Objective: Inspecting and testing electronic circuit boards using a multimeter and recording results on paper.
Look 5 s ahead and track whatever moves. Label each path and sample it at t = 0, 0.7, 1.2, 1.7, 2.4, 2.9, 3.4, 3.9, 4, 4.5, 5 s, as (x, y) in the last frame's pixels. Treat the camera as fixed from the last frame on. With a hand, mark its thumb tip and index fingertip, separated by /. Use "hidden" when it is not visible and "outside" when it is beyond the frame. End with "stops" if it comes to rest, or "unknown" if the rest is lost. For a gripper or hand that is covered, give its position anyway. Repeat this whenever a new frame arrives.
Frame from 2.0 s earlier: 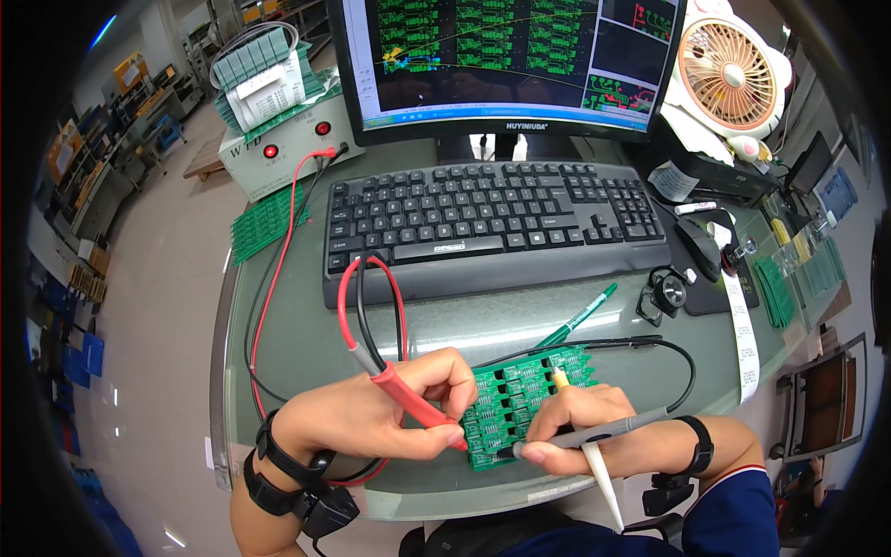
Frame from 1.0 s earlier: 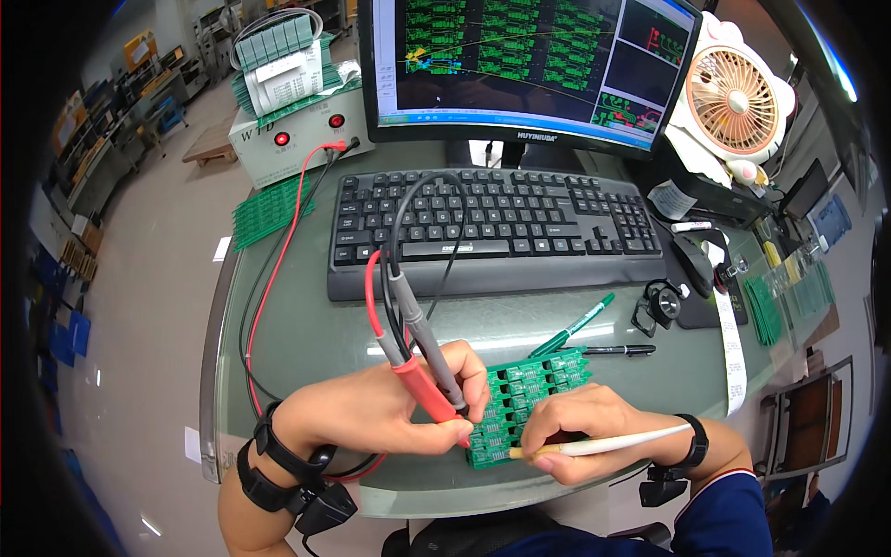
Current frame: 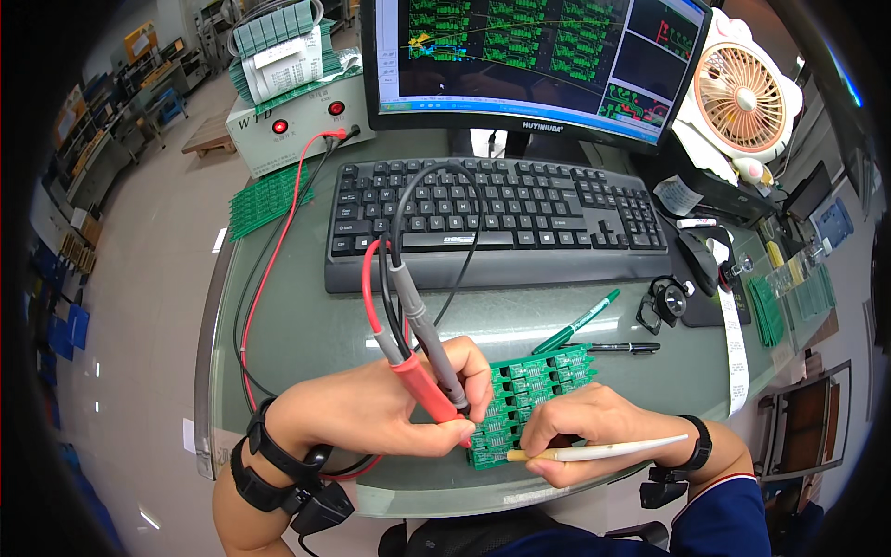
red multimeter probe: (425, 390) (424, 382) (424, 372) (422, 378) (406, 364) (348, 288) (386, 277) (353, 279) (362, 274) (429, 301) (501, 340)
grey multimeter probe: (430, 345) (434, 338) (430, 326) (419, 328) (405, 327) (321, 249) (363, 232) (345, 245) (352, 240) (456, 269) (635, 343)
white-handled craft knife: (596, 451) (587, 456) (606, 433) (639, 280) (561, 410) (555, 411) (551, 405) (521, 404) (516, 399) (596, 360) (668, 349)
green circuit board panel: (522, 401) (522, 401) (522, 401) (522, 401) (511, 402) (513, 403) (511, 401) (486, 406) (489, 396) (547, 407) (547, 407)
left hand: (468, 440)/(467, 401) (468, 432)/(465, 395) (464, 430)/(463, 391) (460, 420)/(456, 386) (449, 398)/(454, 376) (358, 242)/(403, 261) (406, 245)/(431, 256) (367, 232)/(404, 257) (374, 230)/(406, 255) (485, 350)/(468, 368) (551, 341)/(542, 346)
right hand: (535, 469)/(543, 450) (525, 471)/(531, 452) (544, 452)/(544, 429) (627, 252)/(632, 248) (540, 448)/(539, 383) (534, 448)/(535, 380) (528, 446)/(531, 373) (508, 438)/(507, 369) (506, 434)/(501, 362) (564, 348)/(549, 322) (614, 346)/(628, 340)

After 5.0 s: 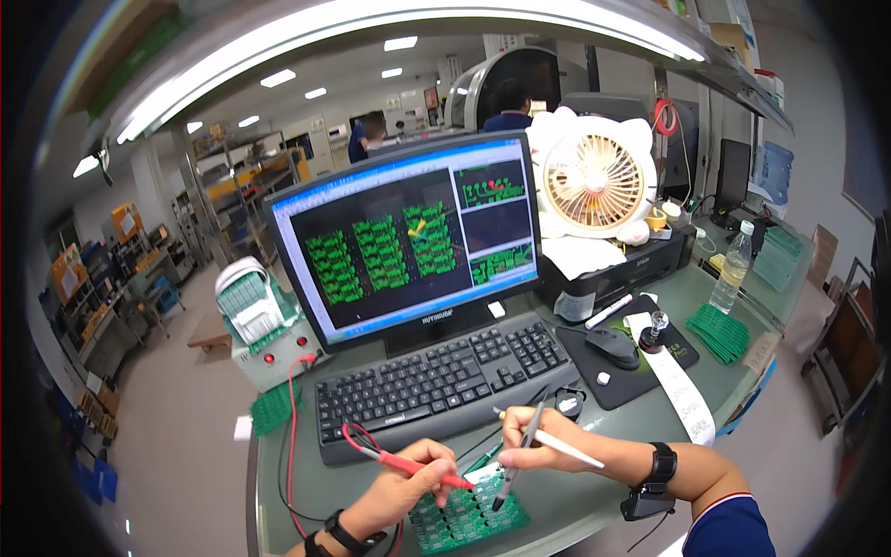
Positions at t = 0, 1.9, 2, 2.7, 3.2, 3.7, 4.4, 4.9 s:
red multimeter probe: (418, 469) (425, 479) (425, 480) (432, 486) (431, 486) (429, 483) stops
grey multimeter probe: (521, 448) (548, 470) (548, 471) (546, 474) (545, 472) (554, 470) stops
white-handled craft knife: (554, 443) (546, 477) stops
left hand: (448, 464)/(453, 468) (463, 483)/(449, 467) (464, 483)/(449, 468) (464, 492)/(451, 476) (464, 492)/(449, 475) (464, 484)/(449, 471) stops
right hand: (498, 456)/(519, 447) (506, 491)/(517, 478) stops

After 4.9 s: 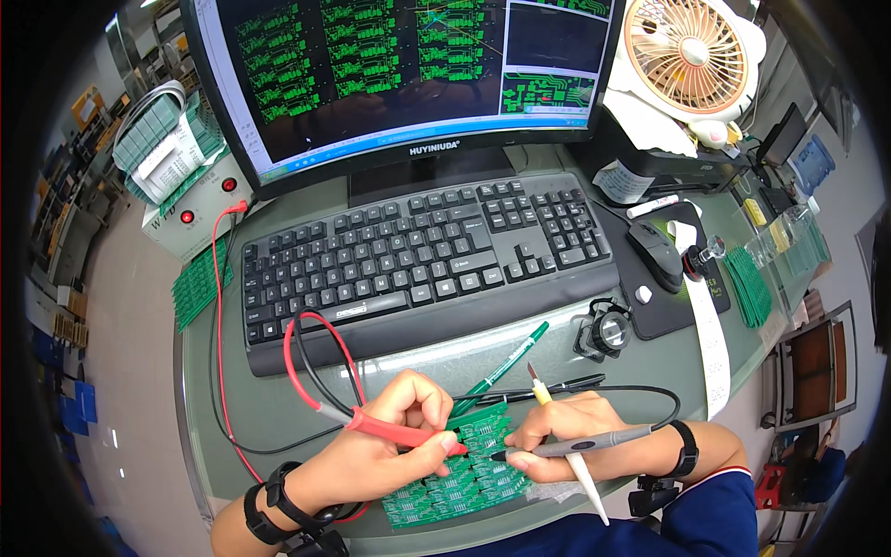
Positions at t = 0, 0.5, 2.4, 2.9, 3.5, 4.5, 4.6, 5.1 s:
grey multimeter probe: (581, 444) (580, 443) (574, 431) (569, 430) (559, 429) (582, 444) stops
white-handled craft knife: (574, 457) (572, 455) (571, 450) (566, 449) (558, 443) (573, 460) stops

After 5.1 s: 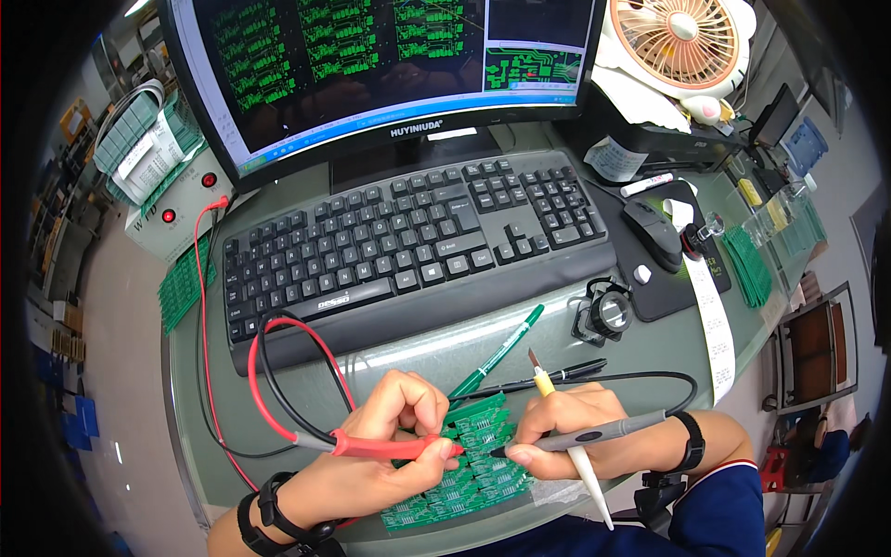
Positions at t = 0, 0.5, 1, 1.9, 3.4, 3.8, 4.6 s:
grey multimeter probe: (585, 436) (583, 436) (567, 402) (382, 395) (384, 393) (379, 379) (385, 385)
white-handled craft knife: (576, 451) (574, 451) (558, 428) (571, 504) (566, 518) stops
left hand: (449, 451)/(425, 419) (450, 452)/(426, 421) (455, 449)/(456, 392) (452, 451)/(441, 427) stops
right hand: (508, 460)/(525, 441) (505, 459)/(527, 440) (491, 438)/(509, 415) (505, 485)/(519, 477) (502, 482)/(529, 481) (497, 483)/(521, 476) (501, 476)/(521, 472)

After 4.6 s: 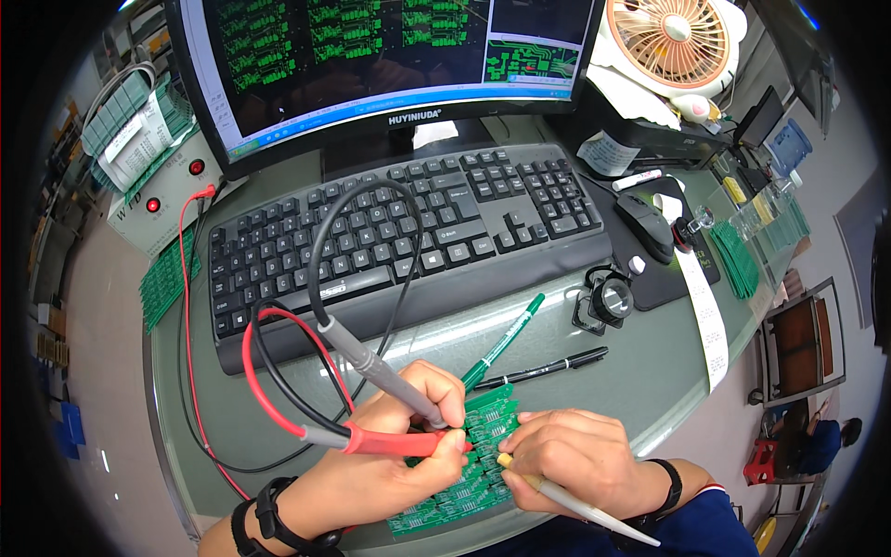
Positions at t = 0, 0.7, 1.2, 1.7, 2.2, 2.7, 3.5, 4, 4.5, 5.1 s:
red multimeter probe: (398, 443) (386, 420) (278, 400) (321, 497) (198, 403) (225, 444) (266, 494) stops
grey multimeter probe: (384, 376) (378, 357) (282, 334) (295, 393) (219, 366) (235, 402) (263, 450) stops
white-handled craft knife: (575, 504) (570, 348) (532, 431) (607, 442) (747, 233) (747, 303) (741, 285) (724, 307) (729, 308) (703, 240)
green circuit board panel: (468, 469) (468, 469) (453, 452) (533, 463) (761, 221) (739, 260) stops
long white printed paper strip: (703, 299) (703, 299) (703, 299) (703, 299) (703, 299) (703, 299) (700, 322) (703, 323) (711, 326) (711, 315)
round black stamp with clear knob: (691, 227) (691, 227) (691, 227) (691, 227) (691, 227) (691, 227) (691, 227) (691, 227) (691, 227) (701, 242)
left hand: (458, 441)/(449, 418) (446, 417)/(439, 400) (328, 344)/(403, 388) (347, 424)/(396, 441) (271, 392)/(281, 427) (169, 413)/(160, 389) (695, 357)/(691, 315) (690, 392)/(690, 344) (688, 396)/(692, 348) (684, 379)/(686, 328)
right hand: (507, 467)/(529, 461) (532, 356)/(537, 318) (517, 465)/(508, 410) (547, 508)/(557, 394) (731, 236)/(738, 208) (739, 278)/(736, 269) (721, 277)/(711, 274) (703, 308)/(701, 307) (709, 302)/(712, 301) (690, 238)/(690, 212)

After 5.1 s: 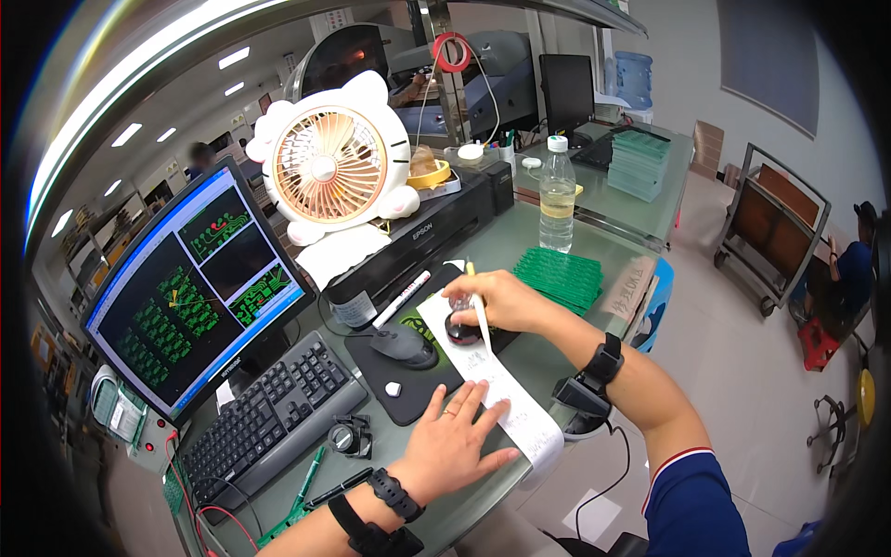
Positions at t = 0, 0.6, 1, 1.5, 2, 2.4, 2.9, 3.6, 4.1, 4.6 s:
red multimeter probe: outside outside outside outside outside (196, 546) (154, 534) (176, 516) stops
grey multimeter probe: (216, 547) (216, 547) (216, 547) (216, 547) (229, 538) hidden hidden (171, 513) stops
white-handled craft knife: (479, 309) (463, 307) (484, 291) (522, 285) (314, 463) (298, 479) (306, 485) (330, 377) (335, 354) (328, 377)
left hand: (514, 451)/(502, 400) (518, 439)/(493, 386) (492, 484)/(479, 431) (234, 553)/outside (231, 544)/(205, 543) (200, 550)/(203, 548) (134, 507)/(151, 520) (184, 500)/(193, 499) stops
right hand: (455, 322)/(449, 296) (445, 324)/(440, 301) (452, 303)/(447, 263) (461, 280)/(452, 257) (273, 473)/(256, 449) (275, 484)/(271, 469) (271, 483)/(274, 473) (302, 370)/(305, 369) (313, 348)/(320, 347) (303, 369)/(310, 365)

